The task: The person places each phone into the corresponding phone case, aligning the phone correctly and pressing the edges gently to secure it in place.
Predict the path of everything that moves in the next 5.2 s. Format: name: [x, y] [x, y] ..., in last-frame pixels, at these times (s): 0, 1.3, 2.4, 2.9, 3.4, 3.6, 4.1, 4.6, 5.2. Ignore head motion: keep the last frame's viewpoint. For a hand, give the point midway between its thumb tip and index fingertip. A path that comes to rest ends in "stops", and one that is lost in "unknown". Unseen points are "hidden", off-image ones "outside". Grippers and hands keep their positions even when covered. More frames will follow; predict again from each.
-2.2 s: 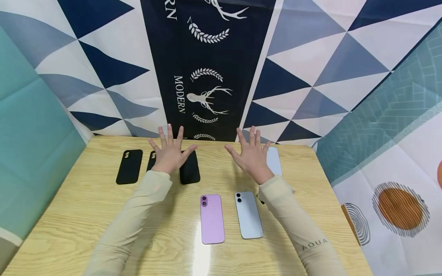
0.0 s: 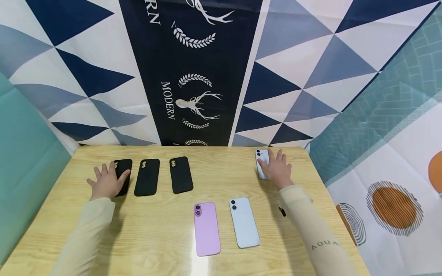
black phone case: [122, 176] [122, 176] [120, 177] [119, 178] [119, 180] [119, 180] [119, 178] [123, 173] [142, 167]
left hand: [128, 166] [126, 176] [125, 177] [116, 178] [115, 181] [115, 182] [115, 181] [121, 175] [139, 167]
right hand: [272, 154] [270, 165] [273, 165] [278, 163] [279, 162] [278, 161] [278, 161] [276, 160] [273, 158]

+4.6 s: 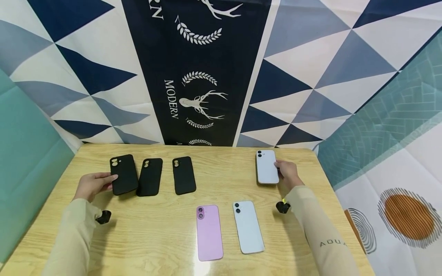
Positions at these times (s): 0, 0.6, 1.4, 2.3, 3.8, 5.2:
black phone case: [124, 174] [143, 168] [163, 165] [181, 163] [204, 161] [213, 162]
pale blue phone: [267, 166] [264, 165] [260, 165] [256, 165] [248, 162] [242, 162]
left hand: [123, 175] [141, 167] [161, 163] [179, 161] [202, 160] [211, 160]
right hand: [283, 162] [280, 160] [276, 160] [272, 160] [264, 157] [257, 155]

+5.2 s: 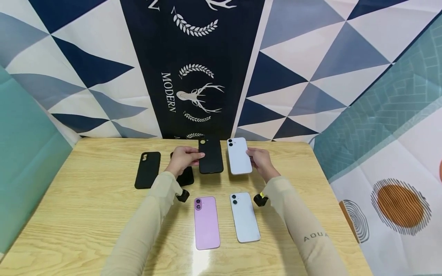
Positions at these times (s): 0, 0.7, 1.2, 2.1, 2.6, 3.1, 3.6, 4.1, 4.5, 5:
black phone case: [211, 155] [215, 155] [219, 156] [221, 156] stops
pale blue phone: [239, 156] [236, 155] [236, 155] [235, 156] [235, 155] [236, 156] [236, 158] [236, 159] [224, 157] [223, 156]
left hand: [209, 153] [214, 153] [217, 154] [220, 155] stops
right hand: [254, 149] [251, 149] [249, 149] [245, 149] [243, 149] [243, 150] [241, 150] [241, 150] [240, 147] [236, 149]

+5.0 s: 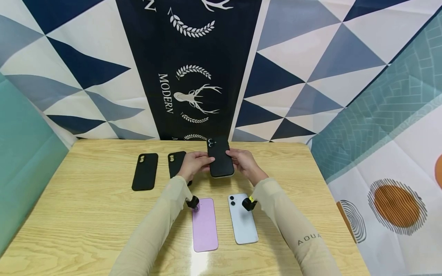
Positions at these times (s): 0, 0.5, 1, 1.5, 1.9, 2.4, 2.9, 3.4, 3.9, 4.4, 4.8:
black phone case: [220, 157] [220, 156] [222, 157] [223, 160] [222, 162] [220, 161] [219, 159] [214, 152] [208, 144] stops
pale blue phone: [220, 157] [220, 156] [222, 157] [223, 160] [222, 162] [220, 161] [219, 159] [214, 152] [208, 144] stops
left hand: [219, 156] [217, 154] [214, 149] [211, 147] [212, 150] [214, 153] [217, 156] [211, 151] [206, 146] stops
right hand: [234, 150] [234, 150] [235, 150] [234, 151] [231, 152] [230, 151] [230, 149] [235, 148] [230, 159] [232, 156] [225, 158]

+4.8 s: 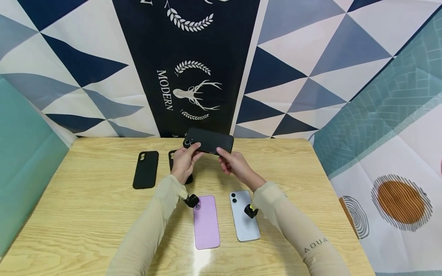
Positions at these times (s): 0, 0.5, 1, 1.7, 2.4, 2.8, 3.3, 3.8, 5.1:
black phone case: [209, 142] [209, 143] [210, 141] [210, 143] [208, 145] [213, 150] [216, 154] [214, 146] [214, 140]
pale blue phone: [209, 142] [209, 143] [210, 141] [210, 143] [208, 145] [213, 150] [216, 154] [214, 146] [214, 141]
left hand: [206, 143] [207, 144] [207, 140] [213, 144] [206, 145] [210, 149] [213, 151] [208, 143] [207, 148]
right hand: [226, 156] [225, 156] [229, 148] [226, 149] [232, 139] [229, 137] [228, 139] [233, 138] [240, 140]

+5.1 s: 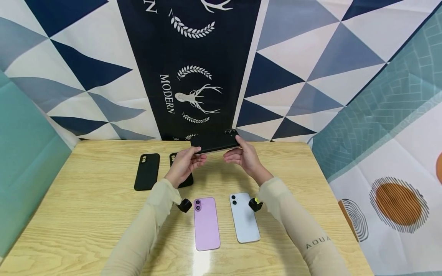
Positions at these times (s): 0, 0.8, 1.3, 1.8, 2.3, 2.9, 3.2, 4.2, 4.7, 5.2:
left hand: [208, 150] [208, 148] [209, 148] [210, 143] [225, 143] [233, 146] [232, 145] [230, 147] [232, 147] [227, 143]
right hand: [240, 142] [247, 148] [247, 148] [244, 149] [243, 148] [241, 151] [241, 151] [240, 150] [238, 149] [244, 146]

